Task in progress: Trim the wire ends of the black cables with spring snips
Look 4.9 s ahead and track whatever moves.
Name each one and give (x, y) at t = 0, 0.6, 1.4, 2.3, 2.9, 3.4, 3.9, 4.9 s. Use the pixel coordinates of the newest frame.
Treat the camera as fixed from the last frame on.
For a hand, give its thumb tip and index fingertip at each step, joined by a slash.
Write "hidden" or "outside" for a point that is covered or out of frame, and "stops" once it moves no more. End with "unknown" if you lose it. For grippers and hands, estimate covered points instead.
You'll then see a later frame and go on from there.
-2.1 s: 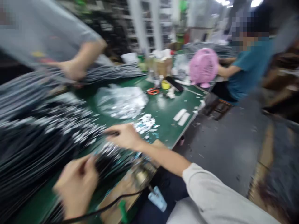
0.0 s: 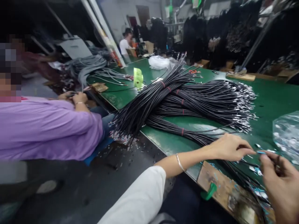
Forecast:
black spring snips: hidden (278, 163) (275, 166) (274, 164) (274, 167) (277, 169) (287, 166) (277, 166)
single black cable: (229, 167) (197, 183) (201, 186) (203, 187) (203, 186) (202, 187) (201, 185) (201, 184)
left hand: (253, 152)/(256, 156) (253, 147)/(249, 150) (254, 152)/(251, 151) (255, 147)/(255, 147) (255, 150)/(256, 147) (258, 150)/(246, 155) (254, 157)/(249, 159) (258, 154)/(241, 159)

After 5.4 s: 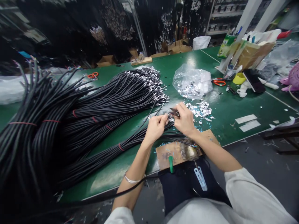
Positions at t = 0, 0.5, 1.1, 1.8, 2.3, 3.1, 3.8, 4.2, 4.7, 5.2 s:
black spring snips: (175, 113) (178, 115) (193, 106) (184, 110) (181, 114) (193, 106) (183, 114) (182, 116) stops
left hand: (169, 114)/(164, 126) (167, 116)/(163, 127) (170, 118)/(166, 121) (170, 118)/(167, 121) (170, 116)/(166, 127) (167, 114)/(167, 122) (169, 118)/(169, 122) (169, 119)/(169, 121) (171, 120)/(170, 118) (169, 118)/(169, 119)
right hand: (175, 111)/(174, 113) (167, 114)/(173, 120) (182, 102)/(181, 106) (169, 114)/(172, 115) (173, 112)/(175, 114) (184, 102)/(183, 111) (173, 113)/(171, 115) (175, 116)/(173, 118) (174, 116)/(171, 116) (174, 116)/(172, 115)

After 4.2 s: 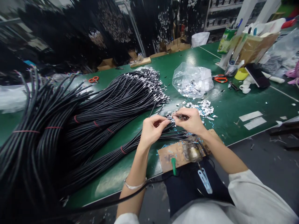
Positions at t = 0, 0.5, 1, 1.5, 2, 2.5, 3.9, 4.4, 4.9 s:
black spring snips: (182, 117) (182, 117) (180, 117) (180, 110) (184, 113) (179, 116) (176, 118) (174, 119) (172, 120)
single black cable: (149, 182) (150, 181) (150, 180) (151, 182) (151, 183) (150, 183) (180, 157) (174, 157) (168, 157)
right hand: (175, 117)/(173, 119) (175, 117)/(171, 117) (174, 118)/(172, 117) (172, 118)/(173, 121) (172, 116)/(170, 116) (171, 118)/(167, 117) (167, 120)/(169, 118) unknown

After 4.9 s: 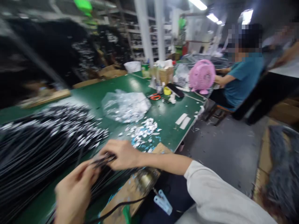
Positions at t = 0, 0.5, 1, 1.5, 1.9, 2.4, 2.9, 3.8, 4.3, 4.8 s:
black spring snips: (105, 159) (108, 145) (107, 153) (110, 153) (111, 152) (106, 153) (102, 151) (112, 144) stops
single black cable: (110, 212) outside outside outside outside outside outside outside outside outside
left hand: (99, 160)/(102, 159) (81, 162)/(82, 155) (87, 165)/(85, 160) (86, 163)/(85, 160) (88, 163)/(92, 160) (87, 163)/(94, 172) (96, 168)/(95, 170) (100, 161)/(98, 163) (94, 162)/(100, 165) (91, 162)/(97, 162)
right hand: (105, 162)/(101, 159) (98, 151)/(94, 144) (94, 158)/(87, 160) (95, 157)/(89, 159) (97, 155)/(92, 157) (90, 165)/(95, 158) (87, 165)/(100, 165) (105, 156)/(101, 152) (95, 160)/(95, 152) (99, 157)/(97, 149)

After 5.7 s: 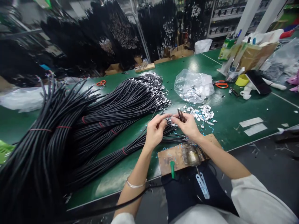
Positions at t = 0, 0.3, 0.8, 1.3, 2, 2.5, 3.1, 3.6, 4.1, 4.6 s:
black spring snips: (181, 116) (180, 116) (179, 116) (178, 123) (191, 111) (182, 120) (182, 120) (180, 119) (183, 119) (183, 119)
single black cable: (149, 187) (149, 188) (149, 187) (150, 186) (151, 178) stops
left hand: (166, 120)/(171, 115) (167, 120)/(170, 118) (168, 123)/(169, 122) (166, 120)/(167, 128) (166, 122)/(164, 125) (169, 123)/(166, 127) stops
right hand: (170, 118)/(170, 119) (170, 118)/(170, 119) (169, 120)/(173, 124) (170, 123)/(170, 122) (183, 108)/(181, 112) (171, 120)/(171, 121) (172, 120)/(169, 120) (171, 120)/(169, 120) (172, 119)/(170, 115) (172, 119)/(170, 114)

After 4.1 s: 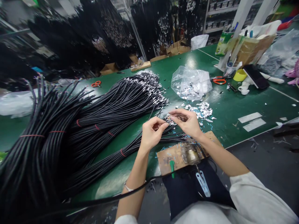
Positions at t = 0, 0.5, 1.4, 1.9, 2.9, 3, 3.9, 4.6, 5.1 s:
left hand: (168, 123)/(166, 126) (168, 123)/(166, 126) (168, 123)/(166, 127) (166, 121)/(166, 126) (165, 119)/(165, 124) (165, 119)/(165, 124) (165, 121)/(166, 128) (167, 121)/(167, 118) (164, 119)/(167, 112)

